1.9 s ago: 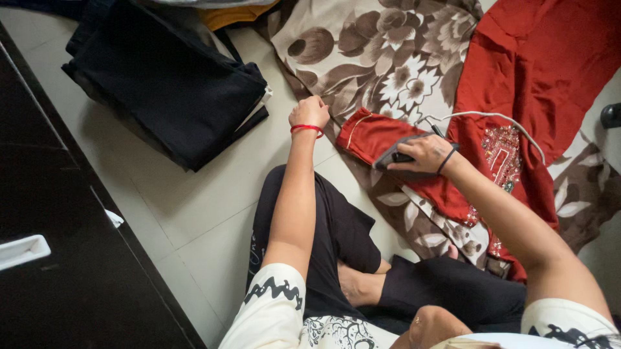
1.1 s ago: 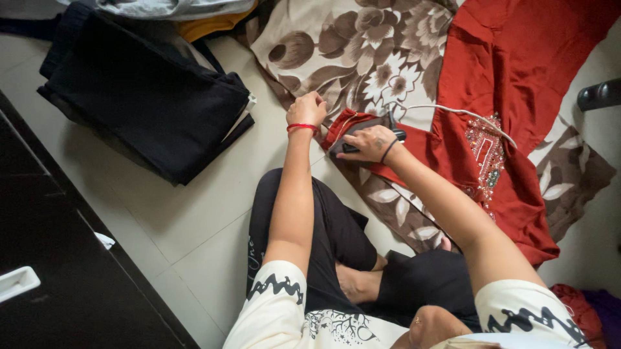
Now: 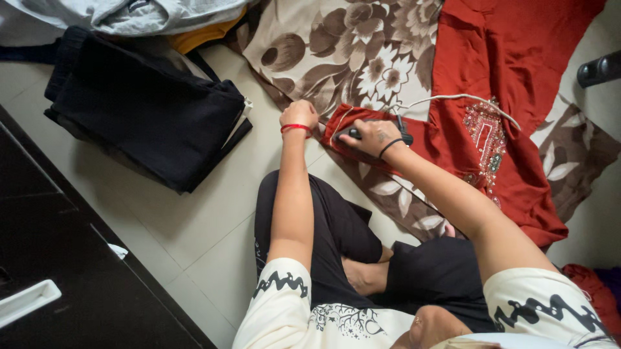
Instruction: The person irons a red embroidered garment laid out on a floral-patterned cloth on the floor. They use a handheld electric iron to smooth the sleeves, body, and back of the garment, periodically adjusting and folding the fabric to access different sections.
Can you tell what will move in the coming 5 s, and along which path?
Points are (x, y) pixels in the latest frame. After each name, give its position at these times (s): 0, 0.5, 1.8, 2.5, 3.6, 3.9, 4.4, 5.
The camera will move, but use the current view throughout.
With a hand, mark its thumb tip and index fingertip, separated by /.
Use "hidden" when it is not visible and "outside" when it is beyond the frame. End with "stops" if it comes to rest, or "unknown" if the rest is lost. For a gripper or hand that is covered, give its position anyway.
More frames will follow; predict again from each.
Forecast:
black electric iron: (370, 139) (380, 145) (394, 149) (383, 144) (372, 147) (369, 149) (363, 138) (357, 125)
red embroidered garment: (488, 92) (489, 94) (497, 102) (494, 97) (486, 92) (484, 91) (486, 85) (486, 85)
left hand: (315, 115)/(315, 113) (324, 137)/(313, 122) (328, 144)/(327, 145) (331, 141)/(334, 140) (320, 135)/(335, 125) (317, 143)/(333, 125) (298, 103)/(303, 84) (308, 93)/(311, 74)
right hand: (343, 137)/(363, 132) (357, 163)/(373, 148) (369, 152)/(381, 144) (356, 145)/(371, 139) (345, 144)/(360, 140) (341, 154)/(356, 147) (334, 140)/(348, 136) (331, 128)/(345, 122)

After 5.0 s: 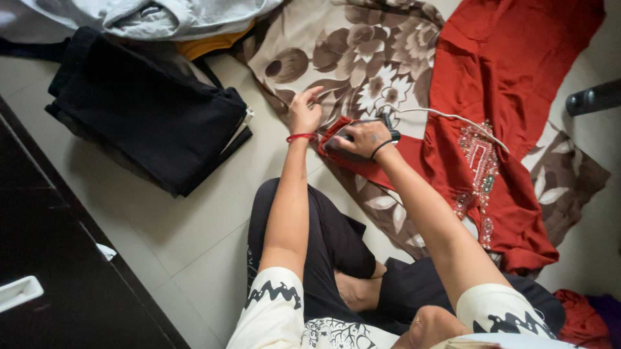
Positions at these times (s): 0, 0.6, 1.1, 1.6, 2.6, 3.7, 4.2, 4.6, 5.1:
black electric iron: (361, 139) (352, 135) (354, 133) (346, 127) (355, 146) (399, 67) stops
red embroidered garment: (483, 109) (483, 109) (483, 109) (483, 109) (483, 109) (498, 115) (514, 124) (513, 128) (506, 141)
left hand: (315, 106)/(320, 87) (315, 103)/(320, 86) (313, 102)/(318, 85) (312, 100)/(315, 83) (311, 100)/(314, 84) (340, 136)/(337, 130) (318, 124)/(314, 109) (301, 128)/(310, 119) (276, 136)/(283, 121)
right hand: (336, 140)/(349, 136) (331, 154)/(346, 142) (338, 158)/(349, 144) (334, 155)/(343, 140) (348, 161)/(357, 153) (447, 109)/(439, 101) (481, 241)/(492, 206) (487, 232)/(490, 213) (458, 247)/(457, 233)

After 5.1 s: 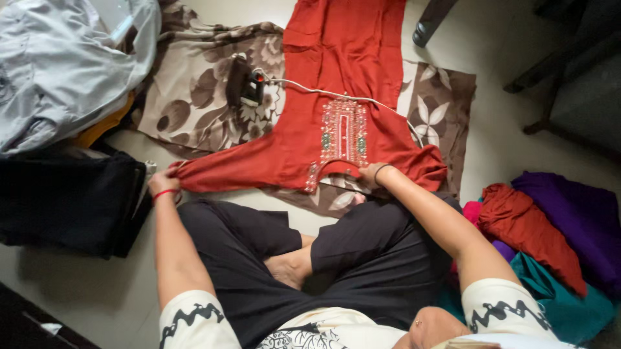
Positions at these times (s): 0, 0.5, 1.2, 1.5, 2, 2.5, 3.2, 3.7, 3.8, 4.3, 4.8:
black electric iron: (244, 83) (244, 83) (244, 83) (244, 83) (244, 83) (244, 83) (244, 83) (244, 83) (244, 83) (226, 68) (290, 137)
red embroidered garment: (344, 91) (343, 93) (344, 86) (339, 83) (339, 88) (337, 84) (330, 77) stops
left hand: (176, 176)/(176, 163) (261, 156)/(252, 145) (242, 149)/(243, 135) (285, 126)/(283, 111) (294, 115)/(285, 98) (285, 64)/(283, 59) (313, 101)/(305, 83) (276, 162)/(270, 143) (273, 167)/(267, 146) (266, 175)/(265, 159) (273, 160)/(272, 145)
right hand: (369, 187)/(365, 177) (406, 176)/(414, 171) (400, 144)/(405, 145) (395, 85)/(400, 86) (406, 74)/(416, 71) (404, 68)/(419, 64) (388, 79)/(388, 75) (302, 105)/(301, 96) (267, 100)/(267, 81) (225, 65)/(234, 56) (296, 108)/(295, 119)

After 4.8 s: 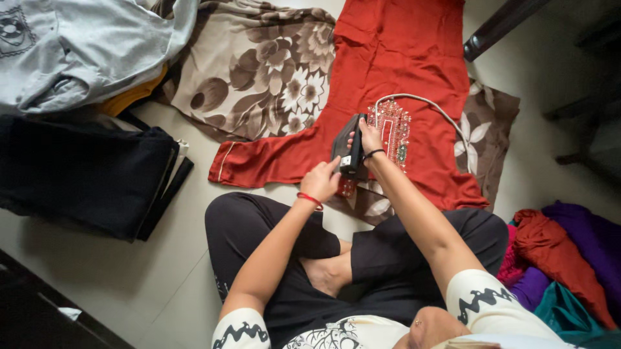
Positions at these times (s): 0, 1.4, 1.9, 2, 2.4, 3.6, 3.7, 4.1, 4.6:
black electric iron: (351, 147) (362, 92) (341, 134) (345, 121) (357, 88) (352, 113) (346, 116) (350, 124) (353, 110)
left hand: (338, 174)/(338, 157) (311, 157)/(312, 138) (304, 141)/(301, 141) (303, 141)/(300, 141) (299, 143)/(298, 143) (303, 139)/(301, 135) (308, 139)/(304, 137) (308, 136)/(306, 132) (314, 135)/(312, 136)
right hand: (362, 118)/(358, 128) (379, 56)/(372, 72) (354, 106)/(353, 117) (360, 90)/(358, 102) (373, 55)/(370, 68) (367, 81)/(365, 93) (362, 85)/(360, 98) (373, 94)/(365, 107) (373, 78)/(368, 90)

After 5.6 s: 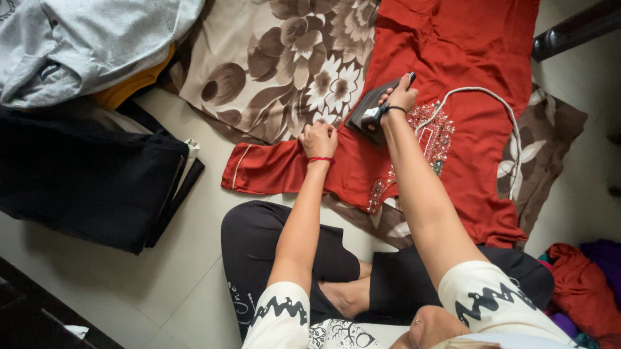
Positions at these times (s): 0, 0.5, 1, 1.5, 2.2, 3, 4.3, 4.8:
black electric iron: (378, 109) (367, 127) (350, 166) (380, 113) (435, 73) (475, 110) (431, 87) (500, 110)
left hand: (335, 130)/(331, 132) (327, 126)/(324, 125) (313, 146)/(311, 144) (337, 155)/(334, 153) (372, 188)/(373, 156) (371, 174)/(366, 145) (360, 163)/(353, 136) (336, 144)/(341, 126)
right hand: (409, 74)/(401, 87) (391, 91)/(386, 104) (370, 138)/(366, 150) (415, 78)/(400, 92) (428, 40)/(434, 63) (465, 97)/(472, 99) (411, 71)/(434, 78) (489, 95)/(496, 95)

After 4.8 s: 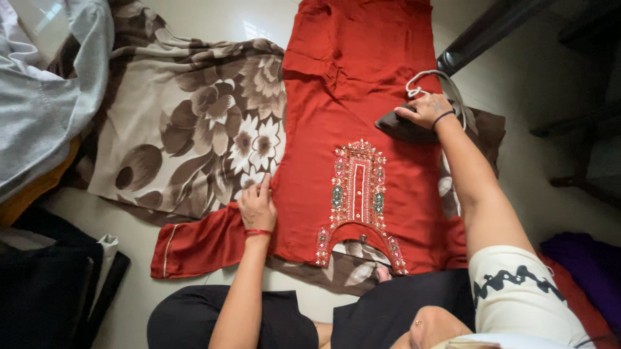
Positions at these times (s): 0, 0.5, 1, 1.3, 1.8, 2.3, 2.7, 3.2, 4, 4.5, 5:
black electric iron: (412, 123) (344, 120) (315, 98) (368, 97) (402, 123) (299, 106) (336, 97) (436, 124) (459, 171) (483, 166) (415, 171)
left hand: (268, 193)/(267, 175) (267, 196)/(273, 175) (266, 200)/(273, 176) (267, 201)/(273, 177) (274, 189)/(267, 176) (272, 188)/(267, 178) (270, 190)/(267, 179) (271, 189)/(268, 178) (275, 192)/(271, 170) (264, 195)/(263, 172) (282, 207)/(275, 188)
right hand: (397, 113)/(406, 111) (327, 115)/(343, 111) (289, 77)/(314, 84) (355, 69)/(373, 83) (384, 105)/(400, 108) (275, 98)/(295, 99) (317, 69)/(338, 81) (440, 87)/(449, 106) (485, 143)/(467, 162) (493, 151)/(497, 155) (431, 158)/(428, 164)

